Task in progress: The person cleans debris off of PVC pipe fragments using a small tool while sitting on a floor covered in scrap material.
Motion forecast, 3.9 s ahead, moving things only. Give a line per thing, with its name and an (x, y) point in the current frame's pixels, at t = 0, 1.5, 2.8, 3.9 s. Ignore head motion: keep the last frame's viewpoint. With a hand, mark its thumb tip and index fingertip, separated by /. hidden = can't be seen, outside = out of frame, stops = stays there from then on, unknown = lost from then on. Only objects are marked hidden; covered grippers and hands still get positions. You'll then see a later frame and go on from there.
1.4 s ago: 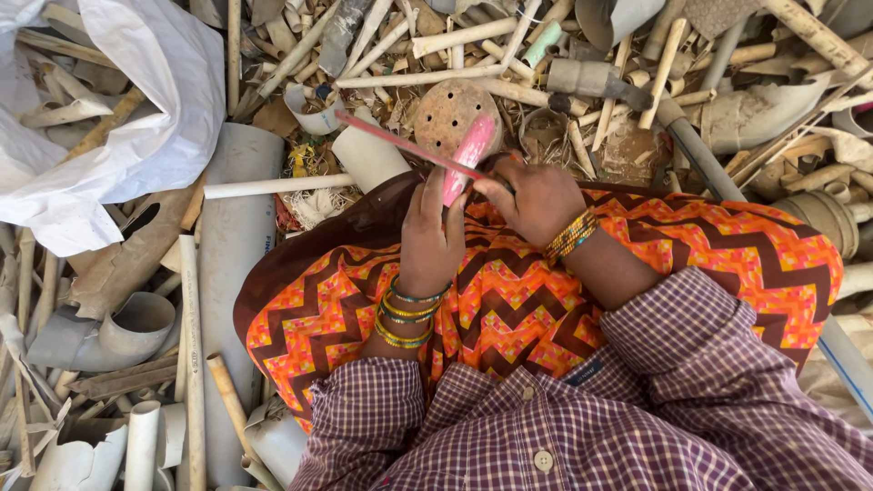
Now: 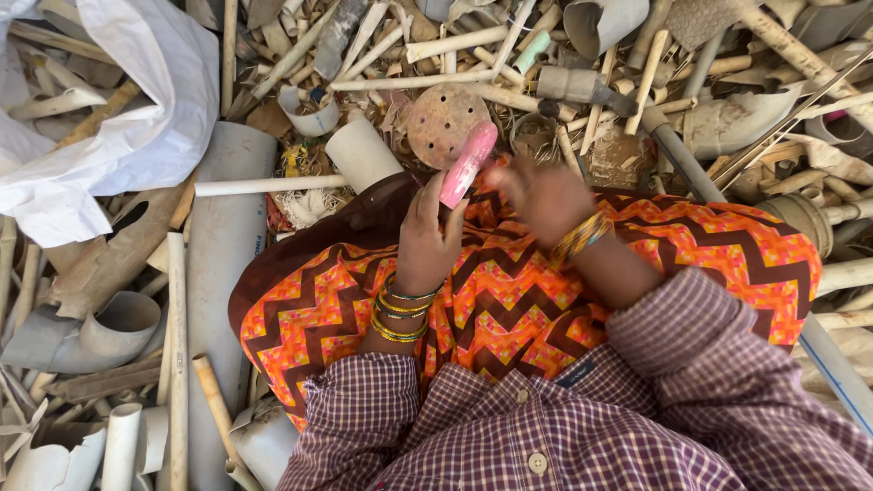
bent pink PVC pipe: (472, 155) (390, 174) (438, 162) (435, 157)
red-bladed scraping tool: hidden (512, 82) (429, 142) (404, 176)
left hand: (461, 199)/(442, 167) (393, 170)/(381, 150) (420, 187)/(408, 185) (415, 187)/(401, 175)
right hand: (489, 173)/(511, 158) (502, 152)/(500, 154) (462, 196)/(476, 194) (452, 212)/(464, 196)

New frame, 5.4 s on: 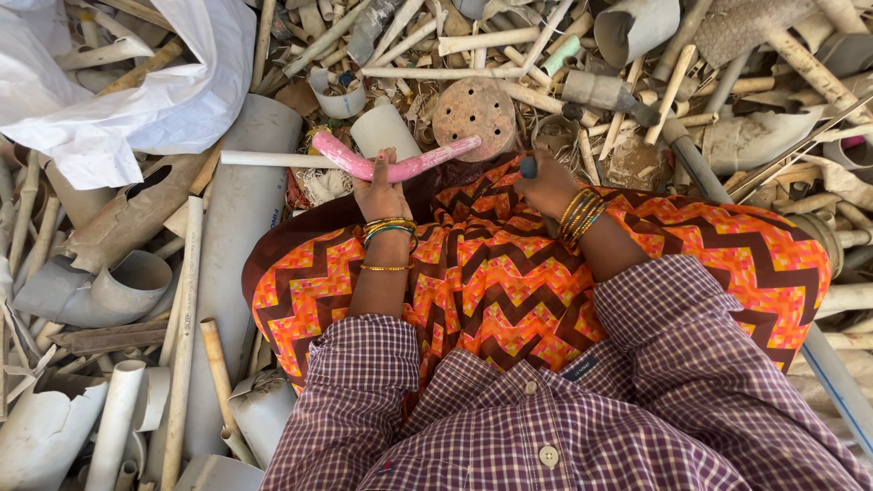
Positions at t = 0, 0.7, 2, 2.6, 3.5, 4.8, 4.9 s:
bent pink PVC pipe: (396, 170) (399, 162) (403, 158) (405, 150) (399, 158) (402, 169) (402, 170)
red-bladed scraping tool: (525, 161) (471, 181) (469, 163) (466, 149) (438, 157) (474, 181) (449, 161)
right hand: (516, 186)/(529, 168) (463, 189)/(477, 191) (464, 183)/(465, 198) (462, 187)/(465, 202) (467, 193)/(470, 209) (474, 207)/(485, 204) (468, 207)/(480, 212)

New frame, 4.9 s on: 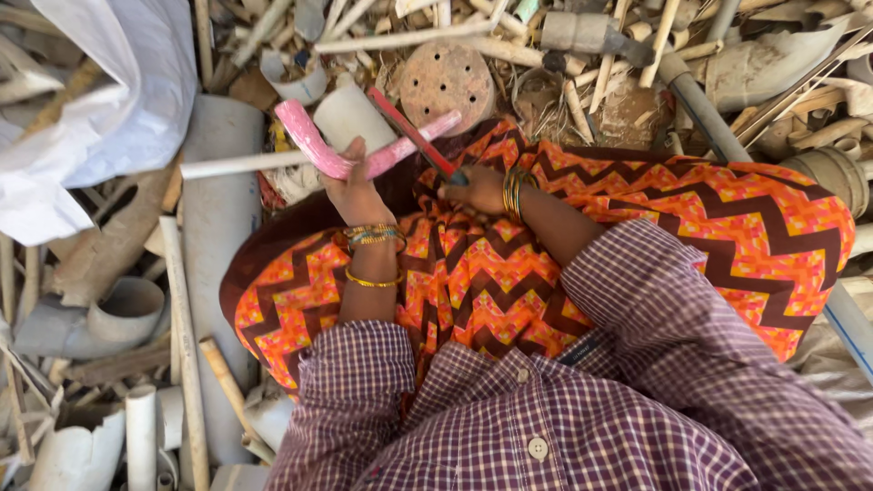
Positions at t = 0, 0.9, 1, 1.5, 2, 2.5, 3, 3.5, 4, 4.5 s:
red-bladed scraping tool: (423, 143) (450, 134) (453, 156) (411, 151) (437, 135) (407, 138) (430, 127) (405, 135) (428, 127) (411, 130)
left hand: (361, 164)/(338, 150) (362, 172)/(335, 148) (362, 170)/(337, 144) (367, 169)/(340, 146) (382, 168)/(362, 145) (381, 164)/(363, 147) (382, 160)/(359, 137) (380, 154)/(358, 138) stops
right hand: (449, 190)/(465, 191) (464, 181)/(475, 183) (459, 189)/(476, 189) (446, 201)/(458, 198) (435, 184)/(467, 204) (430, 186)/(449, 188) (434, 178)/(458, 184) (423, 183)/(441, 187) (431, 178)/(452, 186) (426, 175)/(449, 177)

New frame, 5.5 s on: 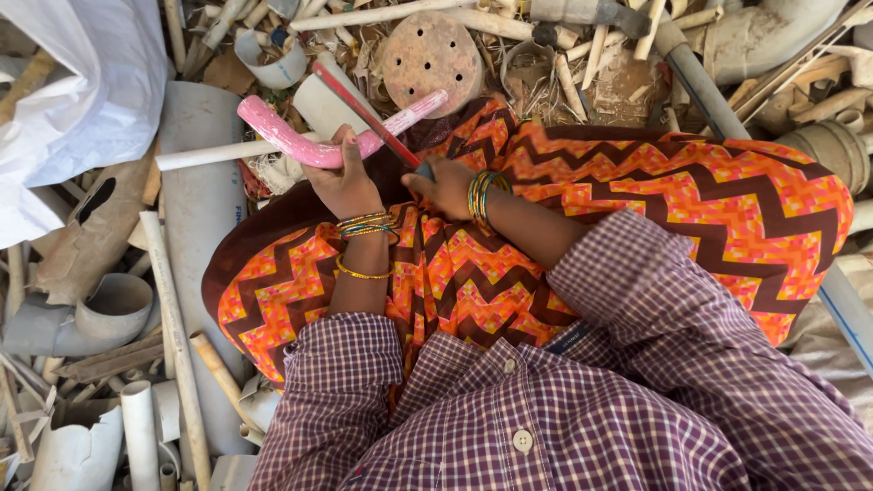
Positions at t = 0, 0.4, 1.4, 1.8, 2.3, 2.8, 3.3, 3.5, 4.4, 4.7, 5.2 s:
bent pink PVC pipe: (341, 154) (345, 154) (347, 151) (349, 144) (404, 134) (412, 98) (389, 138) (364, 131) (377, 156) (379, 155) (389, 159)
red-bladed scraping tool: (379, 128) (387, 127) (387, 128) (413, 101) (532, 5) (552, 25) (517, 21) (507, 2) (415, 99) (419, 84) (429, 87)
left hand: (347, 138)/(333, 143) (349, 137)/(333, 139) (358, 136)/(343, 134) (373, 138)/(362, 128) (414, 145)/(424, 107) (424, 127)/(422, 125) (400, 134)/(410, 106) (365, 115)/(379, 105) (393, 125)/(399, 116) (397, 125)/(402, 117) (410, 129)/(410, 118)
right hand: (404, 174)/(428, 171) (417, 178)/(428, 174) (419, 174)/(443, 180) (436, 157)/(454, 158) (461, 88)/(484, 88) (515, 33)/(503, 49) (494, 44)/(481, 62) (490, 70)/(494, 85) (454, 140)/(466, 123) (449, 135)/(461, 128) (456, 135)/(467, 125)

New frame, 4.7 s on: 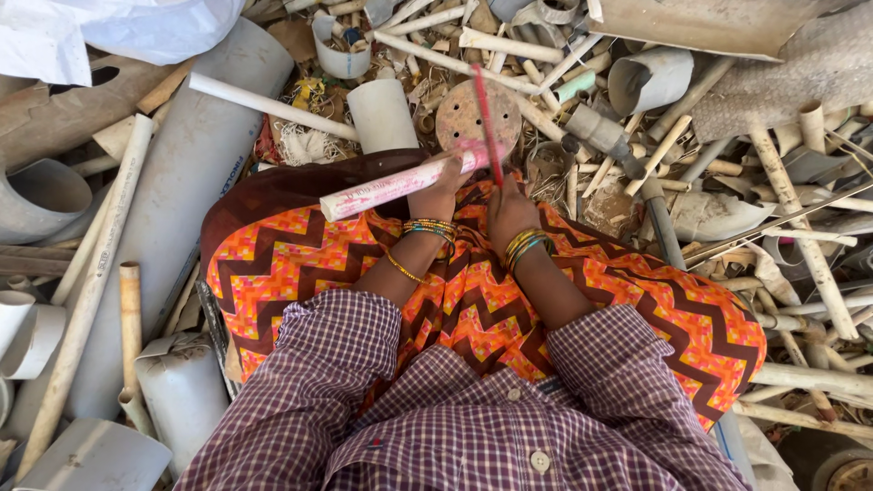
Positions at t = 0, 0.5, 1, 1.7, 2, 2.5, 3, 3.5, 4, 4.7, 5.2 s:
bent pink PVC pipe: (426, 175) (433, 182) (436, 178) (438, 179) (439, 181) (438, 180) (435, 181) (434, 182) (431, 178) (377, 202) (413, 182)
red-bladed scraping tool: (490, 136) (491, 143) (481, 139) (500, 136) (500, 139) (495, 136) (485, 138) (493, 137) (488, 139) (441, 145) (469, 138)
left hand: (456, 158)/(460, 154) (465, 167)/(467, 158) (467, 166)/(469, 157) (472, 165)/(469, 156) (475, 168)/(472, 159) (472, 168)/(470, 158) (471, 168)/(470, 157) (472, 165)/(471, 155) (467, 167)/(467, 159) (408, 187)/(406, 179) (433, 173)/(437, 166)
right hand: (496, 187)/(504, 187) (496, 190)/(505, 187) (486, 189)/(489, 190) (498, 180)/(493, 191) (499, 183)/(499, 193) (497, 182)/(500, 189) (494, 185)/(497, 182) (494, 183)/(494, 190) (494, 184)/(494, 193) (441, 205)/(443, 195) (470, 182)/(467, 181)

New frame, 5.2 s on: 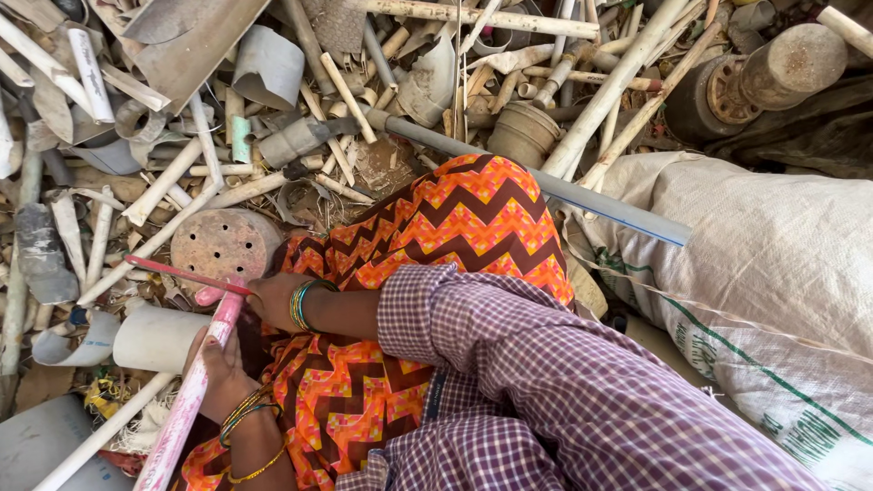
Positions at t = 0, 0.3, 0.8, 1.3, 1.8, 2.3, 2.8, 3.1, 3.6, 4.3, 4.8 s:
bent pink PVC pipe: (202, 366) (201, 348) (193, 352) (185, 356) (190, 357) (213, 349) (214, 344) (203, 342) (205, 347) (204, 350) (214, 346)
red-bladed scraping tool: (205, 280) (211, 254) (191, 265) (186, 282) (200, 260) (228, 243) (207, 287) (211, 256) (202, 281) (224, 247) (206, 280)
left hand: (206, 342)/(209, 327) (206, 326)/(210, 310) (200, 323)/(207, 307) (199, 323)/(202, 311) (202, 323)/(209, 304) (219, 318)/(222, 303) (218, 314)/(221, 299) (203, 324)/(212, 305) (209, 321)/(214, 305) (210, 323)/(218, 306) (221, 317)/(223, 300)
right hand: (248, 305)/(252, 299) (251, 284)/(257, 275) (250, 297)/(255, 290) (247, 294)/(251, 287) (249, 287)/(243, 274) (270, 282)/(285, 275) (260, 306)/(268, 298) (261, 287)/(265, 281) (255, 296)/(268, 287) (267, 281)/(279, 275) (260, 294)/(267, 288)

